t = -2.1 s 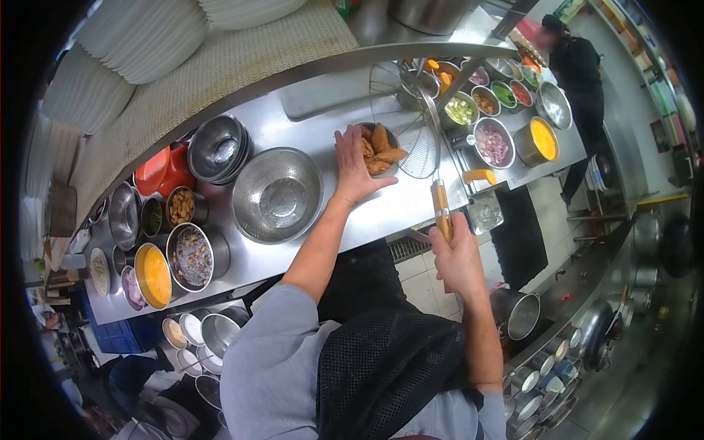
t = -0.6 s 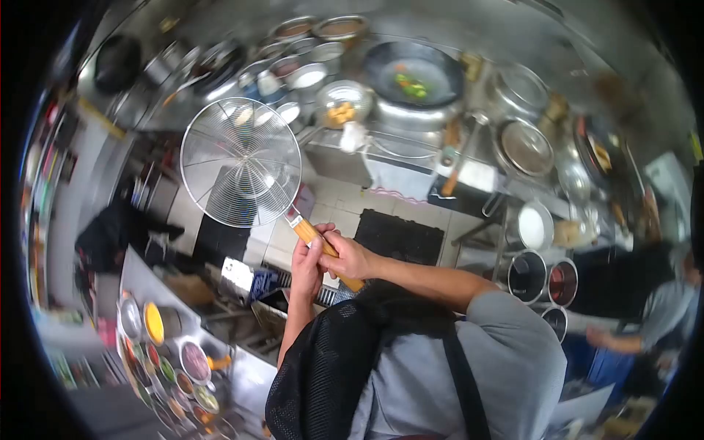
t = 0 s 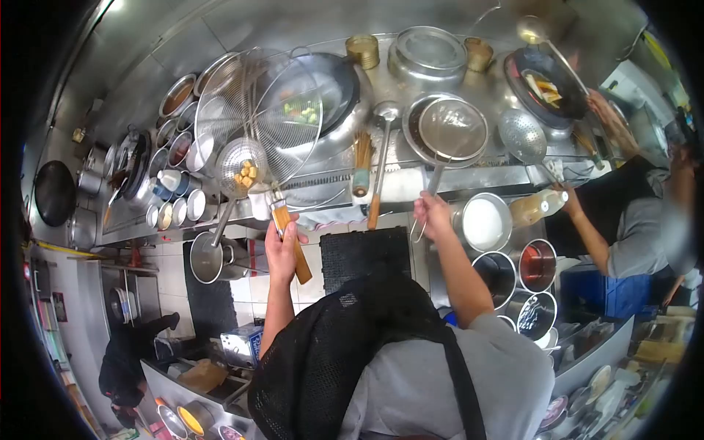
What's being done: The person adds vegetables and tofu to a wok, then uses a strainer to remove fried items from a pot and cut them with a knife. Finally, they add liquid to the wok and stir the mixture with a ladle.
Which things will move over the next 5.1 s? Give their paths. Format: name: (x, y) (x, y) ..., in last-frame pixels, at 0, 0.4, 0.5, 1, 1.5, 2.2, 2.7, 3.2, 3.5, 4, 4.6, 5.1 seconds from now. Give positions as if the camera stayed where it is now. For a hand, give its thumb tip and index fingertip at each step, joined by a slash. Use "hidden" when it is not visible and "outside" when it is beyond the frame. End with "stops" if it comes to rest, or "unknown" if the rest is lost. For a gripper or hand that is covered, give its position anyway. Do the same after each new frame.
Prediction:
large wire spider strainer with wooden handle: (261, 132) (272, 95) (260, 103) (303, 108) (429, 142) (426, 153) stops
fine mesh sieve with metal handle: (451, 134) (443, 51) (412, 37) (407, 40) (447, 116) (452, 126) stops
long steel ladle with wooden grip: (382, 159) (382, 159) (382, 159) (382, 159) (382, 159) (382, 159) (385, 153) (369, 145) (359, 125) (326, 121) (317, 96) (310, 119)
left hand: (291, 223)/(294, 218) (296, 180)/(301, 180) (284, 188)/(288, 189) (320, 183)/(316, 183) (427, 177)/(426, 184) (292, 242)/(299, 252) (288, 301)/(286, 301) (241, 257)/(242, 253) (271, 284)/(273, 284) (262, 263)/(262, 259) (279, 178)/(274, 155) (291, 172)/(288, 145)
right hand: (424, 193)/(423, 194) (432, 140)/(431, 143) (421, 116)/(422, 115) (423, 126)/(426, 125) (443, 194)/(440, 203) (383, 171)/(388, 159) (373, 208)/(391, 190) (360, 191)/(365, 198) (382, 198)/(394, 185) (357, 153)/(349, 132) (322, 117)/(330, 105) (349, 145)/(340, 126)

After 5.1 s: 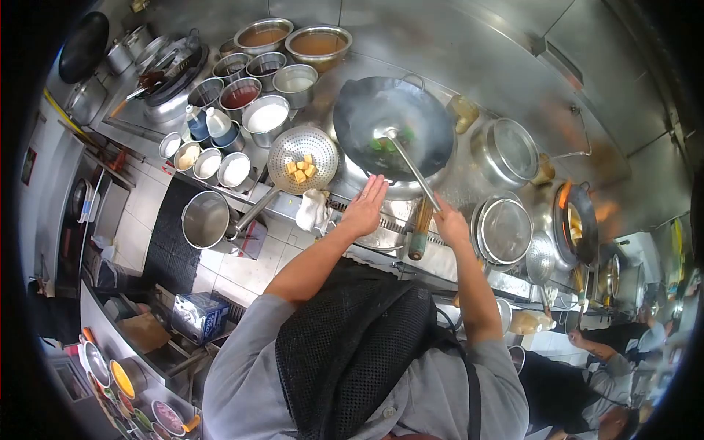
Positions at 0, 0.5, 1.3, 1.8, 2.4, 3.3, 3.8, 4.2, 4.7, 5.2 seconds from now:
long steel ladle with wooden grip: (411, 167) (462, 178) (413, 161) (456, 193) (454, 224) (445, 226) stops
white towel with pink stripes: (372, 258) (372, 258) (372, 258) (372, 258) (347, 246) (335, 258) (329, 267) (331, 263) (327, 263) (339, 262)
left hand: (373, 210)/(384, 183) (378, 217)/(380, 187) (318, 241)/(322, 243) (327, 245)/(326, 242) (324, 242)/(320, 236) (328, 247)/(331, 248) (332, 251)/(347, 255) (307, 245)/(332, 256) (311, 243)/(331, 252) (339, 248)/(349, 261)
right hand: (436, 216)/(438, 194) (498, 239)/(496, 215) (433, 205)/(436, 188) (451, 247)/(459, 234) (439, 263)/(452, 256) (324, 258)/(322, 262) (335, 247)/(351, 243) (318, 270)/(330, 258) (317, 278)/(327, 262) (330, 267)/(334, 260)

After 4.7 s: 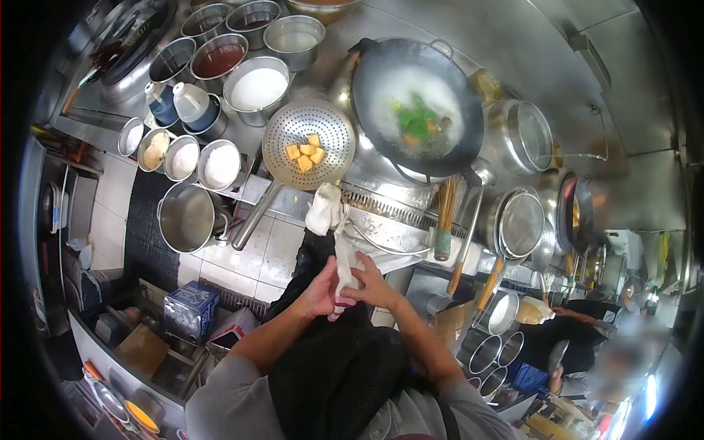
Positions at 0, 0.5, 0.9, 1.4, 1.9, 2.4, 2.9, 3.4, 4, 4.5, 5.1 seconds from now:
long steel ladle with wooden grip: (471, 225) (471, 225) (471, 225) (471, 225) (471, 225) (471, 225) (471, 225) (473, 221) (485, 238) (343, 243) (405, 238)
white towel with pink stripes: (347, 269) (358, 266) (364, 267) (364, 261) (374, 263) (381, 267) (367, 259) (366, 276) (369, 281) (366, 286) (362, 271)
left hand: (333, 257)/(358, 266) (363, 256)/(376, 271) (358, 253)/(378, 262) (357, 256)/(376, 267) (360, 253)/(372, 274) (369, 265)/(366, 273) (347, 256)/(343, 257) (344, 272)/(359, 277) (368, 282)/(379, 285) (377, 299)/(382, 297) (364, 287)/(365, 280)
right hand: (342, 295)/(347, 270) (354, 280)/(356, 268) (360, 277)/(361, 270) (359, 272)/(358, 270) (355, 267)/(354, 267) (351, 294)/(365, 271) (382, 299)/(379, 287) (451, 268)/(465, 264) (443, 292)/(446, 299) (388, 313)/(395, 309) (411, 322)/(418, 321)

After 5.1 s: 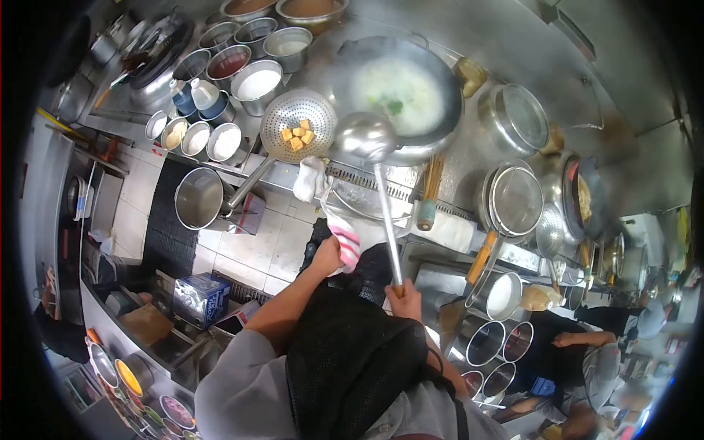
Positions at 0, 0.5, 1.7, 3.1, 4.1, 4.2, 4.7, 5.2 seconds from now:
long steel ladle with wooden grip: (383, 203) (448, 171) (451, 158) (453, 150) (458, 204) (458, 203) (458, 205) (472, 199)
white towel with pink stripes: (345, 240) (363, 223) stops
left hand: (343, 251)/(346, 245) (284, 274)/(283, 275) (284, 260)/(286, 260) (278, 280)/(282, 281) unknown
right hand: (388, 287)/(398, 288) (476, 241)/(480, 211) (490, 217)/(484, 189) (461, 205)/(468, 191) (438, 254)/(454, 239) (436, 253)/(454, 236) (441, 253)/(464, 240) (447, 252)/(461, 242)

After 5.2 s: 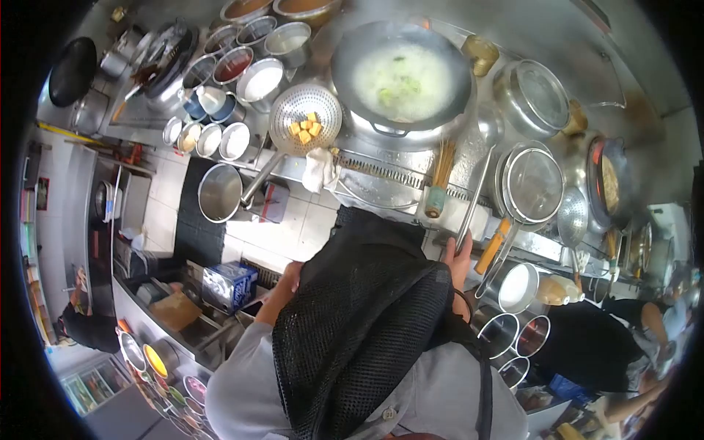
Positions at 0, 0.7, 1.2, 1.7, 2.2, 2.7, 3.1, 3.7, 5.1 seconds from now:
long steel ladle with wooden grip: (480, 185) (399, 149) (486, 135) (488, 164) (474, 176) (466, 180) (467, 181) (469, 177) (432, 163)
left hand: (306, 268)/(309, 267) (292, 251)/(295, 253) (285, 246)/(286, 249) (300, 260)/(298, 263) (297, 258)/(294, 260) (283, 242)/(286, 243) (286, 222)/(288, 222) (297, 242)/(291, 241) (295, 229)/(296, 231)
right hand: (452, 240)/(469, 230) (427, 179)/(415, 179) (494, 174)/(484, 167) (473, 198)/(485, 191) (454, 216)/(470, 201) (447, 224)/(464, 214) (448, 221)/(462, 216) (448, 222)/(461, 216) (442, 222)/(435, 228)

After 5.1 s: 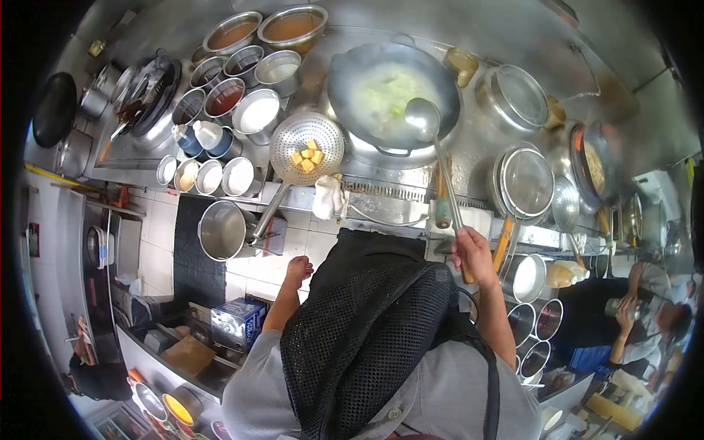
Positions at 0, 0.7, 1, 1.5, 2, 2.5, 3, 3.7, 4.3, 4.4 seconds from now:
long steel ladle with wooden grip: (444, 178) (411, 169) (452, 155) (489, 172) (470, 187) (470, 190) (470, 189) (485, 173) (419, 116) (411, 114)
left hand: (307, 259)/(308, 260) (306, 275)/(308, 275) (303, 275)/(304, 277) (305, 269)/(308, 273) (311, 278)/(308, 280) (314, 273)/(314, 277) (314, 276)/(316, 280) (309, 287)/(311, 287) (307, 292)/(310, 292) (309, 300)/(311, 301)
right hand: (462, 231)/(455, 237) (452, 198)/(428, 202) (487, 200)/(463, 198) (477, 204)/(479, 207) (455, 234)/(468, 223) (453, 239)/(469, 224) (451, 240)/(470, 224) (497, 239)/(506, 220) (437, 160)/(440, 139) (430, 158)/(433, 139)

